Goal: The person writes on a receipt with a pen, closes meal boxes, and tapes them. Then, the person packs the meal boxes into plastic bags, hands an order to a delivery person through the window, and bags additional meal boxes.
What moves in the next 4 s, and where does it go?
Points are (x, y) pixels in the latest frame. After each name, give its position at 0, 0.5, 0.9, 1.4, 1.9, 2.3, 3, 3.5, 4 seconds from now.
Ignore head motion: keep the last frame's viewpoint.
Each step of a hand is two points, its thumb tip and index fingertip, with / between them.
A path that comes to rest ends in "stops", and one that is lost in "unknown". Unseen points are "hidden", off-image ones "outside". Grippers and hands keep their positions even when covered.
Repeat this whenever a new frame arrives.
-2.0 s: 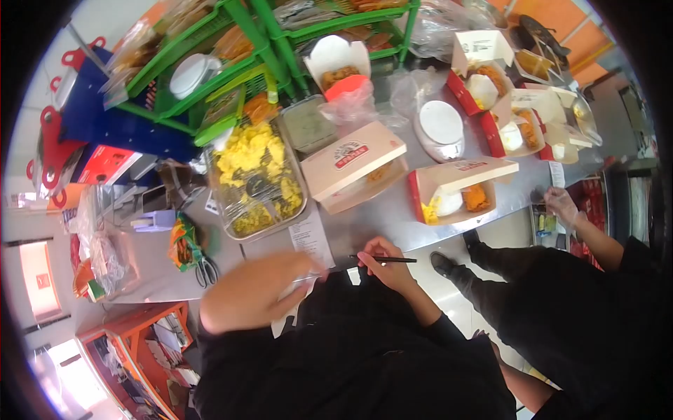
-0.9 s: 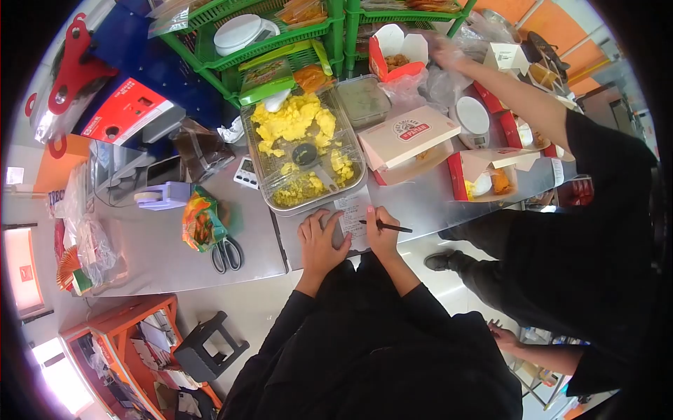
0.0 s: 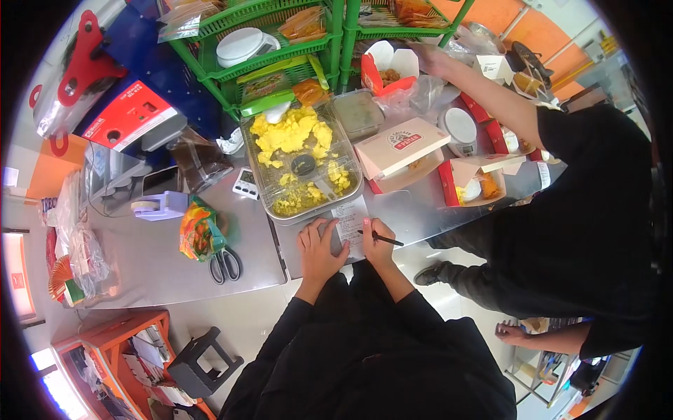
black pen: (382, 238) (379, 237) (382, 233) (373, 234) (372, 236) (372, 235) (372, 229) (363, 236) (364, 224)
right hand: (365, 219)/(371, 233) (361, 220)/(369, 234) (366, 216)/(371, 231) (356, 218)/(363, 230) (353, 219)/(361, 231) (353, 218)/(361, 230) (354, 212)/(360, 225) (345, 215)/(352, 226) (340, 213)/(349, 221)

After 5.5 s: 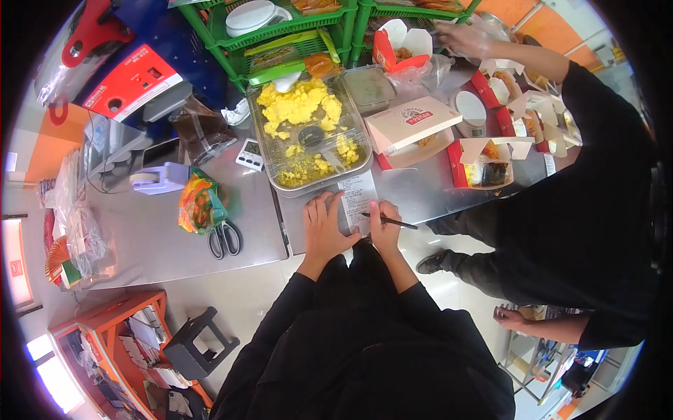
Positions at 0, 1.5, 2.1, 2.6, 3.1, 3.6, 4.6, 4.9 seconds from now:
black pen: (391, 220) (394, 223) (408, 186) stops
right hand: (368, 205)/(374, 217) (374, 207)/(381, 220) (415, 193)/(424, 207) (526, 151)/(526, 144) (514, 161)/(513, 150) (515, 156)/(508, 143) (514, 187)/(517, 152) (516, 187)/(516, 159)

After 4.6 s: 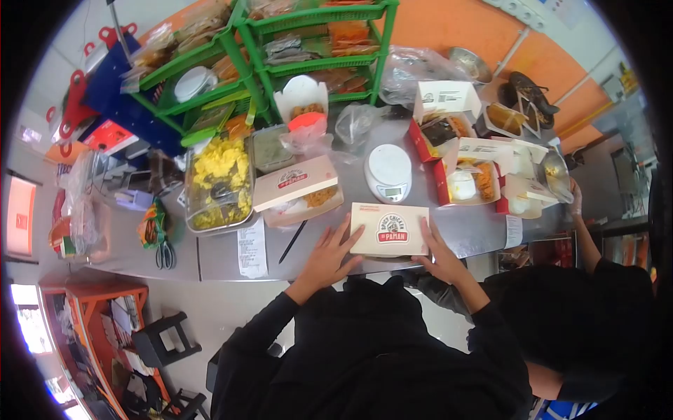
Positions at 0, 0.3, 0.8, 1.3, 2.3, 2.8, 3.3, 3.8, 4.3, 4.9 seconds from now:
cream and red meal box: (389, 231) (388, 230) (386, 232) (337, 253) (125, 231) (116, 232) stops
cream and red meal box: (469, 176) (469, 176) (469, 176) (469, 176) (469, 176) (469, 176) (469, 176) (459, 186) (445, 209) (445, 217)
orange and green snack bag: (154, 224) (154, 224) (154, 224) (154, 224) (151, 225) (154, 174) (173, 173) stops
black-handled scissors: (165, 253) (165, 253) (165, 253) (165, 253) (165, 253) (165, 240) (160, 234) stops
left hand: (358, 254)/(364, 226) (357, 253)/(361, 228) (355, 248)/(349, 226) (279, 279)/(269, 251) (107, 246)/(112, 249) (165, 255)/(154, 240) (163, 244)/(146, 232) (409, 218)/(404, 193) (409, 211)/(413, 189) (414, 224)/(416, 206)
right hand: (416, 259)/(425, 217) (418, 259)/(423, 225) (424, 237)/(425, 232) (382, 259)/(374, 247) (147, 228)/(149, 220) (155, 173)/(161, 167) (410, 168)/(417, 169) (436, 222)/(437, 222) (484, 203)/(506, 192) (478, 215)/(476, 200)

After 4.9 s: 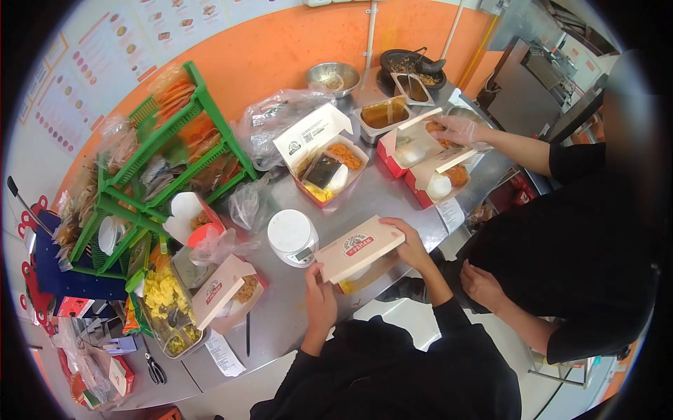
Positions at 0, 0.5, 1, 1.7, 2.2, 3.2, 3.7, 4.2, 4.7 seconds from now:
cream and red meal box: (361, 253) (363, 256) (360, 262) (362, 269) (147, 373) (112, 377) stops
cream and red meal box: (327, 165) (327, 165) (327, 165) (327, 165) (327, 165) (327, 165) (328, 165) (350, 206) (367, 228)
left hand: (329, 281)/(321, 264) (333, 284)/(326, 266) (341, 296)/(336, 273) (327, 301)/(316, 281) (137, 402)/(135, 389) (109, 409)/(106, 408) (254, 317)/(257, 306) (310, 215)/(279, 198) (330, 245)/(322, 223)
right hand: (391, 235)/(382, 221) (393, 239)/(385, 221) (398, 273)/(389, 238) (398, 276)/(394, 267) (159, 381)/(158, 361) (132, 398)/(135, 394) (330, 207)/(333, 199) (351, 254)/(355, 250) (400, 198)/(391, 176)

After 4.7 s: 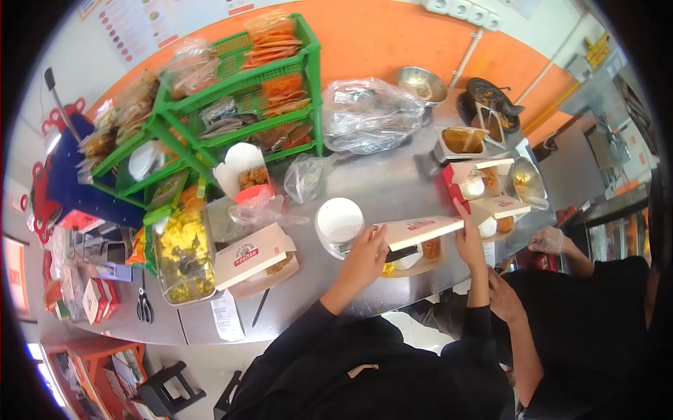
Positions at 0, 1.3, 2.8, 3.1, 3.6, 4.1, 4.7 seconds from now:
cream and red meal box: (416, 244) (411, 248) (159, 314) (131, 311) (116, 310) stops
left hand: (384, 250)/(384, 226) (386, 274)/(392, 251) (123, 343)/(136, 331) (116, 335)/(123, 330) (113, 329)/(108, 327) (223, 293)/(213, 278) (223, 281)/(220, 268)
right hand: (459, 229)/(459, 206) (439, 276)/(441, 245) (154, 324)/(152, 296) (116, 303)/(119, 295) (182, 334)/(192, 332) (290, 252)/(280, 234) (293, 248)/(284, 234)

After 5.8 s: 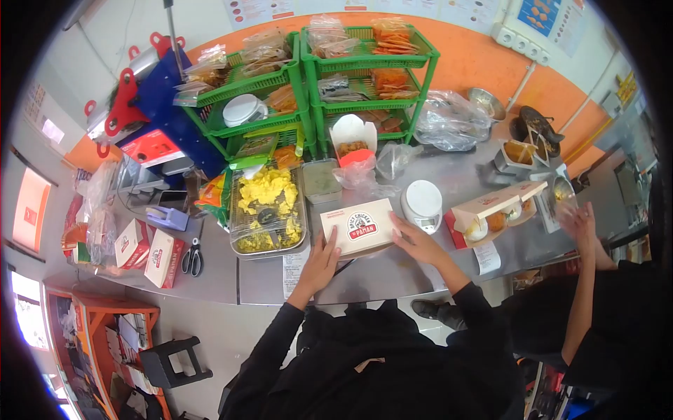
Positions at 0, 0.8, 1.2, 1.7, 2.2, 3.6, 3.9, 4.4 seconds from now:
cream and red meal box: (163, 258) (163, 258) (163, 258) (157, 261) (145, 271) (133, 251) stops
cream and red meal box: (359, 228) (311, 238) (138, 288) (104, 250) (131, 222) (114, 210) stops
left hand: (339, 252)/(332, 227) (252, 245)/(260, 241) (120, 303)/(129, 295) (93, 266)/(101, 261) (114, 228)/(125, 227) (129, 266)/(124, 258) stops
right hand: (395, 236)/(394, 215) (343, 241)/(345, 228) (148, 277)/(151, 259) (150, 292)/(145, 269) (138, 289)/(135, 273) (170, 217)/(175, 219) (180, 221)/(184, 223) (158, 215)/(157, 208)

